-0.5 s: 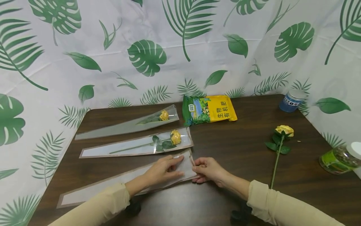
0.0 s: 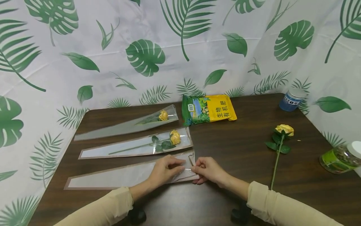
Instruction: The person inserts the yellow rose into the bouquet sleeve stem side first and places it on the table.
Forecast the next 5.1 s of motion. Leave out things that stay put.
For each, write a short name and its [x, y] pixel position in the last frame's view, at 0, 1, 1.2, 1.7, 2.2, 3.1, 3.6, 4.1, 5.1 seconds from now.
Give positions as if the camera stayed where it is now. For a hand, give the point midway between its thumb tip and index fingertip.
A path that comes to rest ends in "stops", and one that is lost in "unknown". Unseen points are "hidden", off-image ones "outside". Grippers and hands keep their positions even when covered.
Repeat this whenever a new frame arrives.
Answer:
yellow rose with green stem: [279, 153] [279, 153] [279, 153] [279, 153] [277, 153] [264, 141] [256, 135] [245, 128] [207, 144]
clear bouquet sleeve with pink border: [133, 175] [138, 173] [136, 177] [138, 175] [139, 175] [140, 175] [141, 175] [143, 173] [145, 172]
left hand: [186, 165] [186, 157] [189, 158] [191, 160] [191, 163] [192, 163] [192, 161] [193, 158] [195, 150]
right hand: [194, 170] [201, 162] [214, 149] [286, 139] [280, 143] [276, 130] [268, 123] [262, 119] [219, 141]

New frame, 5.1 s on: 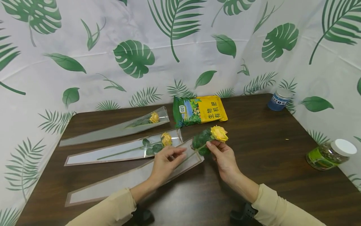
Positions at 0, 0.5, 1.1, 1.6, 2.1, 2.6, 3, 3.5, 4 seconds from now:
yellow rose with green stem: [199, 147] [194, 149] [191, 152] [187, 156] [184, 160] [180, 163] [176, 169] [169, 173] [169, 173]
left hand: [187, 153] [189, 151] [189, 151] [190, 151] [191, 152] [190, 153] [191, 154] [187, 162] [176, 173]
right hand: [211, 143] [209, 142] [213, 141] [209, 146] [208, 150] [206, 154] [199, 162] [202, 168] [207, 178]

